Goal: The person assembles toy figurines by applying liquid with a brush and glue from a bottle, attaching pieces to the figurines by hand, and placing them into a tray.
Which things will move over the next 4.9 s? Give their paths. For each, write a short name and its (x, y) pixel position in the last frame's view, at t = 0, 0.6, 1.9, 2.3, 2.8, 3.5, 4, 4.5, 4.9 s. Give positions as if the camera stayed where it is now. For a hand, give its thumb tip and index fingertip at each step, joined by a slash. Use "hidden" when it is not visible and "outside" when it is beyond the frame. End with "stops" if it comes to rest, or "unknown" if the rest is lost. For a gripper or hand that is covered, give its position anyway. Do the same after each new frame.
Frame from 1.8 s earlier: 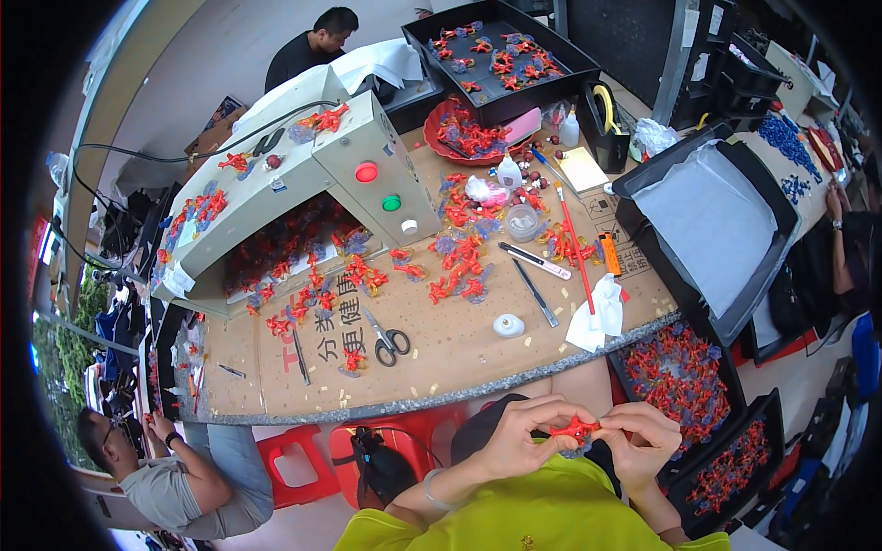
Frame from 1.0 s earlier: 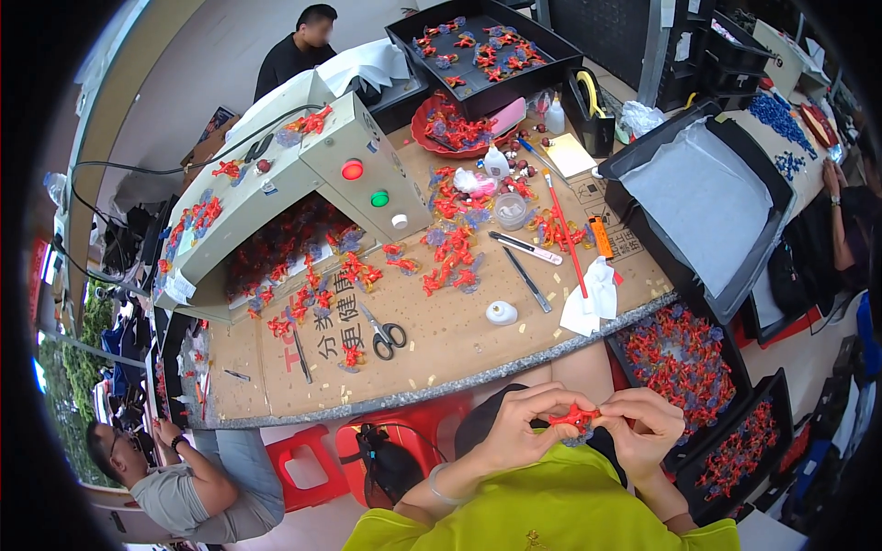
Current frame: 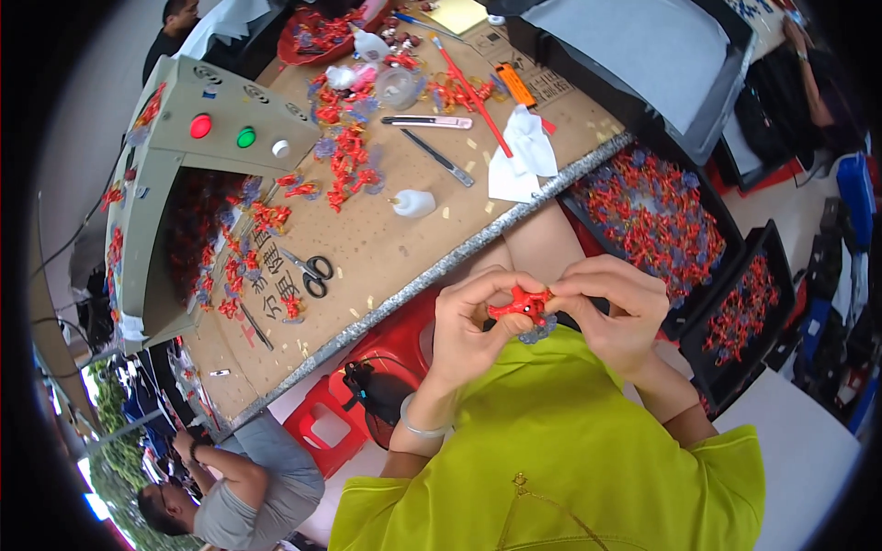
red toy figurine with blue base: (529, 309) (533, 303) (527, 303) (525, 302) (519, 289) (516, 281) (513, 266) (521, 259) (524, 257)
left hand: (543, 321)/(535, 289) (532, 310)/(537, 282) (533, 315)/(532, 282) (531, 314)/(529, 279) (520, 294)/(509, 281) (519, 289)/(504, 272) (520, 285)/(478, 242) stops
right hand: (556, 293)/(561, 283) (563, 289)/(565, 283) (555, 292)/(559, 282) (553, 291)/(556, 281) (551, 299)/(551, 292) (540, 291)/(543, 271) (540, 274)/(538, 260) (547, 264)/(536, 259) (550, 269)/(542, 264)

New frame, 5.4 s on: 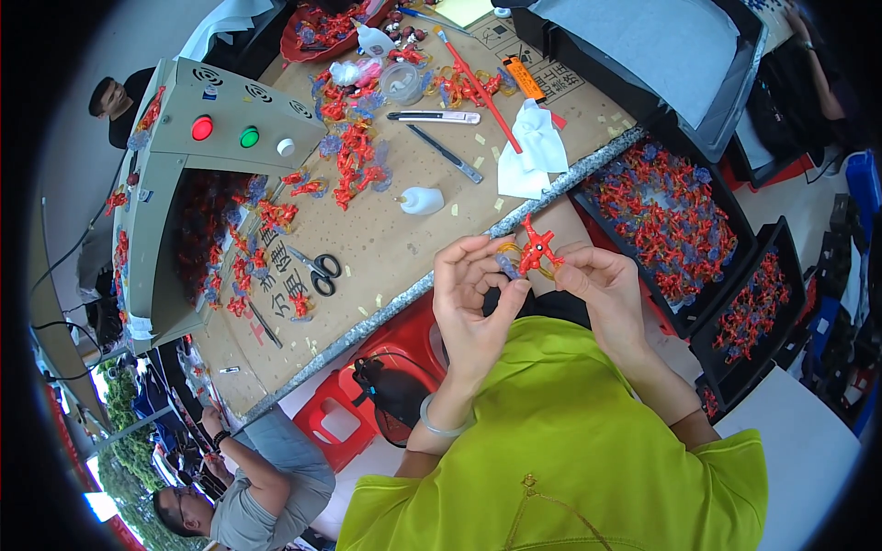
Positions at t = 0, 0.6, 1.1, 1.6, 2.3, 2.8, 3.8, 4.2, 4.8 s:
left hand: (525, 281)/(483, 238) (530, 291)/(488, 257) (537, 288)/(475, 254) (531, 282)/(504, 234) (530, 276)/(497, 231) (528, 280)/(503, 233) (593, 285)/(584, 254) (577, 283)/(570, 255) (537, 284)/(529, 240)
right hand: (559, 274)/(556, 268) (574, 252)/(574, 223) (570, 267)/(574, 250) (574, 263)/(574, 254) (566, 259)/(565, 249) (579, 271)/(582, 258) (687, 220)/(698, 226) (699, 221)/(706, 222) (570, 274)/(554, 243)

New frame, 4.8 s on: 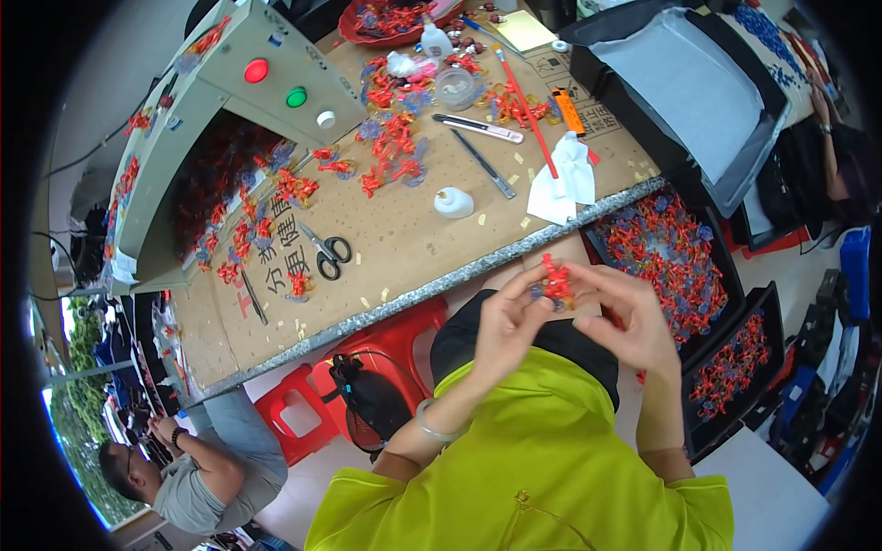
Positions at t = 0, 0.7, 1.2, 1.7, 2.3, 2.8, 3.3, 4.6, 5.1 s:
red toy figurine with blue base: (555, 284) (476, 285) (488, 278) (499, 278) (501, 282) (510, 287) (516, 292) (524, 296) (529, 303)
red-handled paintbrush: (529, 112) (541, 113) (647, 151) (629, 283) (634, 307) (642, 272) (641, 240) (589, 273) (600, 277)
left hand: (553, 304)/(551, 261) (469, 298)/(494, 275) (482, 290)/(510, 267) (488, 288)/(515, 271) (491, 292)/(513, 272) (495, 296)/(525, 283) (501, 298)/(534, 293) (492, 296)/(527, 296) (519, 315)/(509, 279)
right hand: (588, 297)/(579, 266) (518, 75)/(531, 55) (670, 151)/(635, 105) (559, 296)/(557, 275) (539, 297)/(538, 299) (537, 291)/(542, 286) (553, 280)/(552, 282) (538, 283)/(555, 265) (541, 287)/(563, 277)

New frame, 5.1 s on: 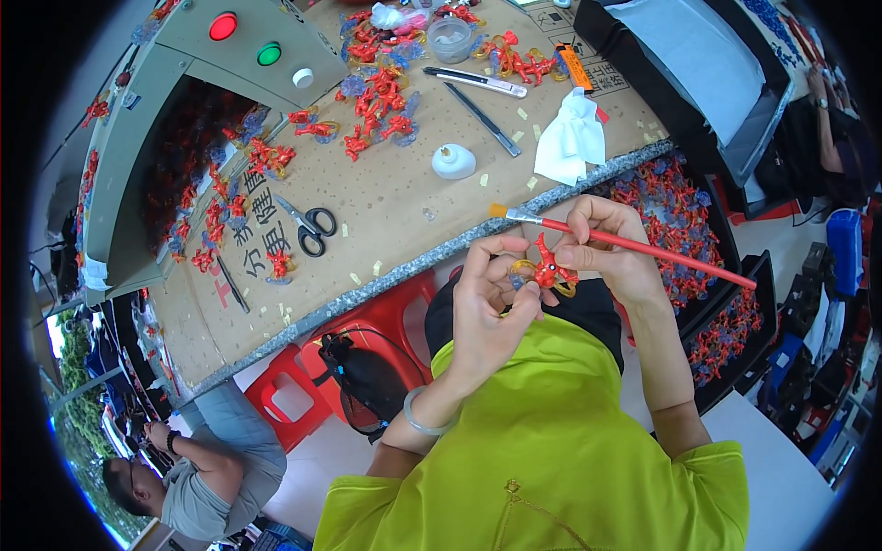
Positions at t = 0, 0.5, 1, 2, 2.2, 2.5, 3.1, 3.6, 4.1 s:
red toy figurine with blue base: (546, 271) (554, 269) (535, 255) (526, 249) (523, 247) (519, 245) (517, 242) (522, 240) (526, 246)
red-handled paintbrush: (623, 242) (620, 238) (690, 223) (680, 302) (680, 303) (676, 304) (656, 312) (640, 357) (633, 271)
left hand: (533, 285)/(522, 245) (558, 295)/(545, 230) (538, 284)/(527, 232) (537, 277)/(515, 228) (536, 276)/(511, 227) (535, 278)/(506, 227) (513, 264)/(501, 217) (519, 263)/(508, 217) (532, 273)/(519, 227)
right hand: (560, 254)/(583, 242) (562, 241)/(562, 229) (608, 231)/(600, 229) (586, 282)/(590, 262) (581, 302)/(586, 270) (574, 310)/(579, 278) (572, 301)/(579, 275) (558, 306)/(569, 275) (583, 247)/(590, 235)

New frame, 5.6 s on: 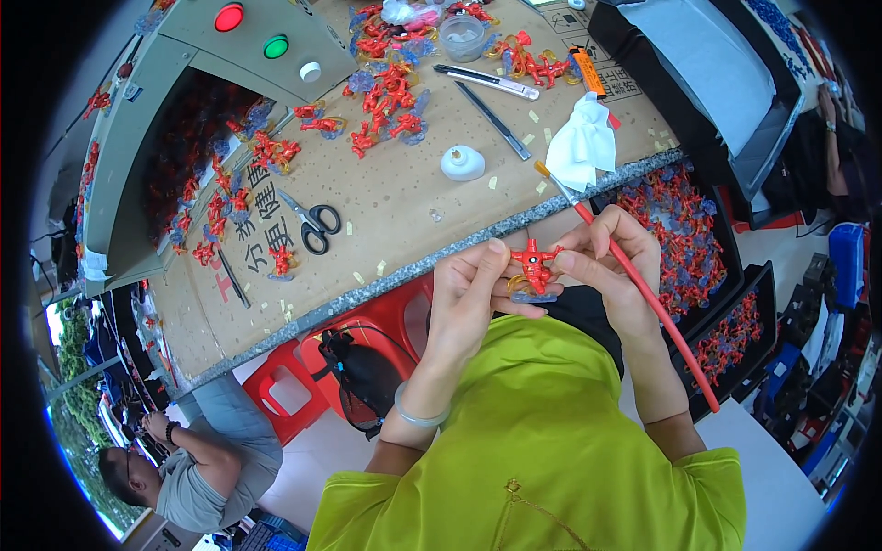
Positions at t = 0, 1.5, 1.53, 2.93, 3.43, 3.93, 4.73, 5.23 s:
red toy figurine with blue base: (533, 269) (599, 272) (614, 273) hidden hidden hidden hidden hidden
red toy figurine with blue base: hidden hidden hidden hidden (686, 300) (663, 298) (648, 302) (640, 302)
red-handled paintbrush: (638, 280) (655, 296) (666, 305) (655, 292) (697, 333) (754, 348) (748, 339) (755, 337)
left hand: (494, 237)/(533, 252) (592, 302)/(583, 239) (588, 299)/(582, 237) (653, 249)/(664, 234) (681, 311)/(681, 278) (654, 289)/(666, 278) (638, 289)/(649, 283) (625, 282)/(642, 296)
right hand: (565, 256)/(599, 255) (628, 266)/(649, 275) (633, 270)/(652, 279) (657, 276)/(675, 276) (680, 313)/(704, 312) (744, 350)/(724, 322) (693, 320)/(692, 317) (722, 298)/(717, 296)

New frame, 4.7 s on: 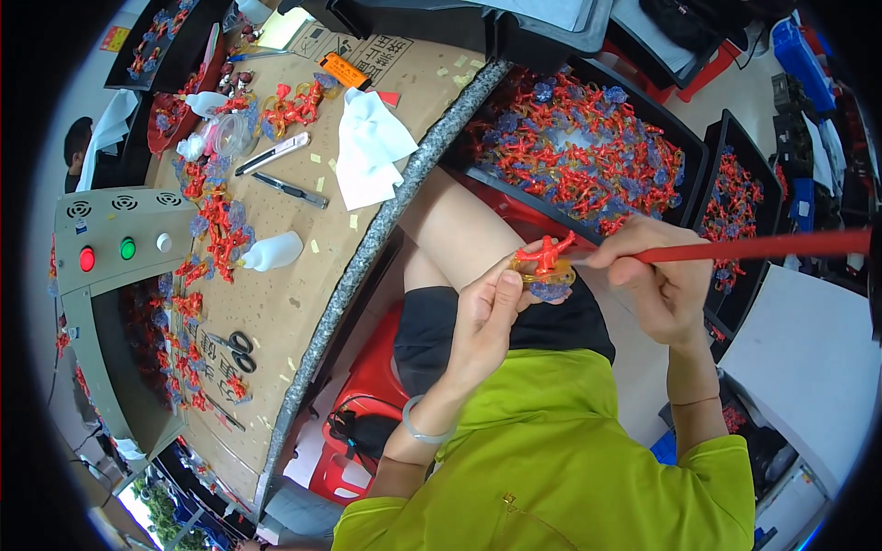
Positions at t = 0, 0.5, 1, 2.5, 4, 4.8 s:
red toy figurine with blue base: (546, 267) (538, 273) (534, 275) (512, 259) (520, 282) (523, 276)
red-handled paintbrush: (710, 251) (723, 238) (628, 257) (670, 251) (607, 285) (611, 279)
left hand: (512, 264)/(543, 240) (496, 264)/(543, 261) (494, 266)/(536, 262) (493, 276)/(523, 242) (482, 264)/(513, 273) (491, 272)/(512, 260)
right hand: (597, 272)/(599, 266) (636, 211)/(628, 211) (563, 254)/(573, 243) (615, 265)/(590, 226) (544, 270)/(564, 270) (543, 264)/(573, 262)

